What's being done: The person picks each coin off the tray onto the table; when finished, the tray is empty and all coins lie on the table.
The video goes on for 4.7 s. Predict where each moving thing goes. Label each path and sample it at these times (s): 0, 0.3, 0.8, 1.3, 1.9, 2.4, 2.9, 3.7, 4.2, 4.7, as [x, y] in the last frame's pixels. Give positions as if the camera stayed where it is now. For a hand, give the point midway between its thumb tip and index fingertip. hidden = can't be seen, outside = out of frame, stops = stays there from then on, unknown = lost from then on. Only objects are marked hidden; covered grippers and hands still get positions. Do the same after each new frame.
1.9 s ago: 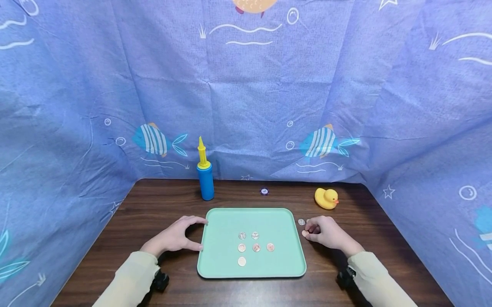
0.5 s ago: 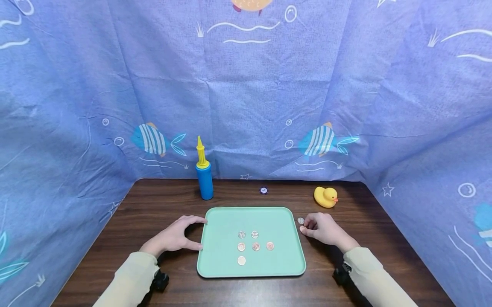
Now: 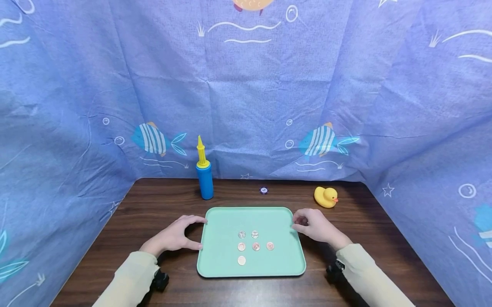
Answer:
silver coin: [255, 235] [255, 235] [255, 235] [255, 235] [254, 234] [253, 234] [254, 234] [260, 232] [272, 227] [283, 225]
right hand: [294, 227] [281, 227] [264, 233] [253, 238] [250, 237] [250, 237] [250, 237] [259, 235] [271, 229] [283, 227]

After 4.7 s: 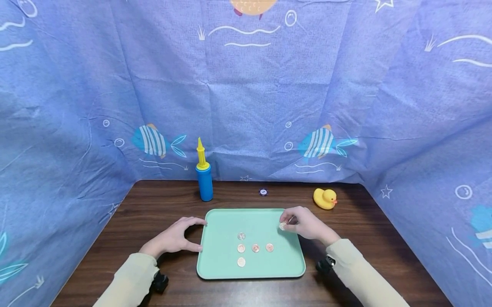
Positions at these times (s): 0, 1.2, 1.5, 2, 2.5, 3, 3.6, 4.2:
silver coin: [282, 226] [310, 231] [312, 232] [312, 232] [311, 232] [311, 231] [310, 230] hidden
right hand: [282, 228] [311, 232] [315, 233] [315, 234] [314, 236] [313, 233] [312, 232] [298, 226]

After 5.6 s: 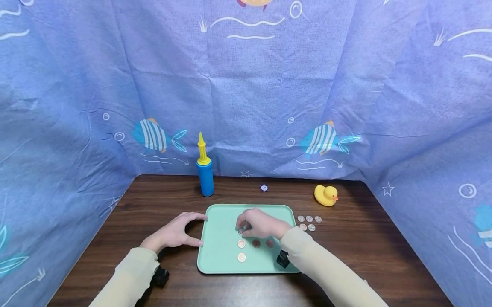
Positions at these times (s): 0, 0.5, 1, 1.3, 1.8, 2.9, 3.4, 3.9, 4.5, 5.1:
silver coin: [241, 232] [241, 231] [240, 232] [242, 231] [245, 231] [268, 227] [282, 225] [293, 224] [312, 226] [321, 228]
right hand: [238, 234] [237, 235] [238, 235] [238, 235] [242, 234] [268, 228] [282, 227] [293, 226] [313, 228] [322, 229]

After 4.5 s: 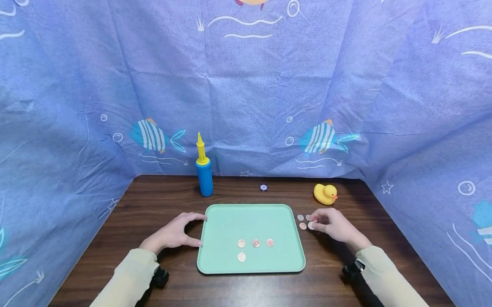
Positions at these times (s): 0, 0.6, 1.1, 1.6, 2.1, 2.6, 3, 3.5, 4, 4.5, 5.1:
silver coin: [311, 224] [321, 227] stops
right hand: [313, 227] [321, 228] [322, 228] [321, 229] [320, 222] [301, 219] [282, 232] [270, 244] stops

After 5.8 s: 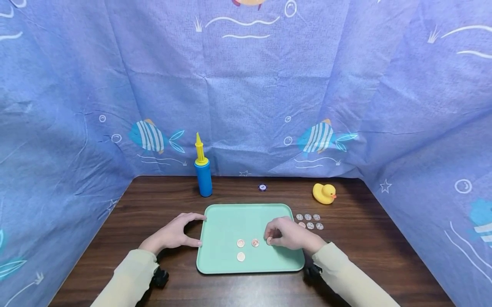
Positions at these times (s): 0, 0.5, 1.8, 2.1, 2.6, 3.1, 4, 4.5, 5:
copper coin: [269, 240] [277, 236] [306, 235] stops
right hand: [268, 245] [276, 238] [307, 236] [306, 237] [305, 237] [305, 238] [302, 230] [282, 229] [264, 239]

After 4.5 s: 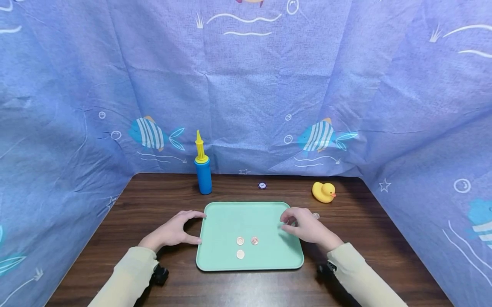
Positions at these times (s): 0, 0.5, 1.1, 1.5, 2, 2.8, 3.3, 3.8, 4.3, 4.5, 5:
copper coin: [254, 240] [254, 240] [254, 240] [253, 241] [253, 241] [257, 238] [261, 237] [280, 226] [301, 228] [308, 229] [314, 234]
right hand: [282, 227] [263, 237] [251, 246] [252, 245] [251, 244] [256, 244] [259, 242] [279, 230] [301, 231] [308, 231] [313, 236]

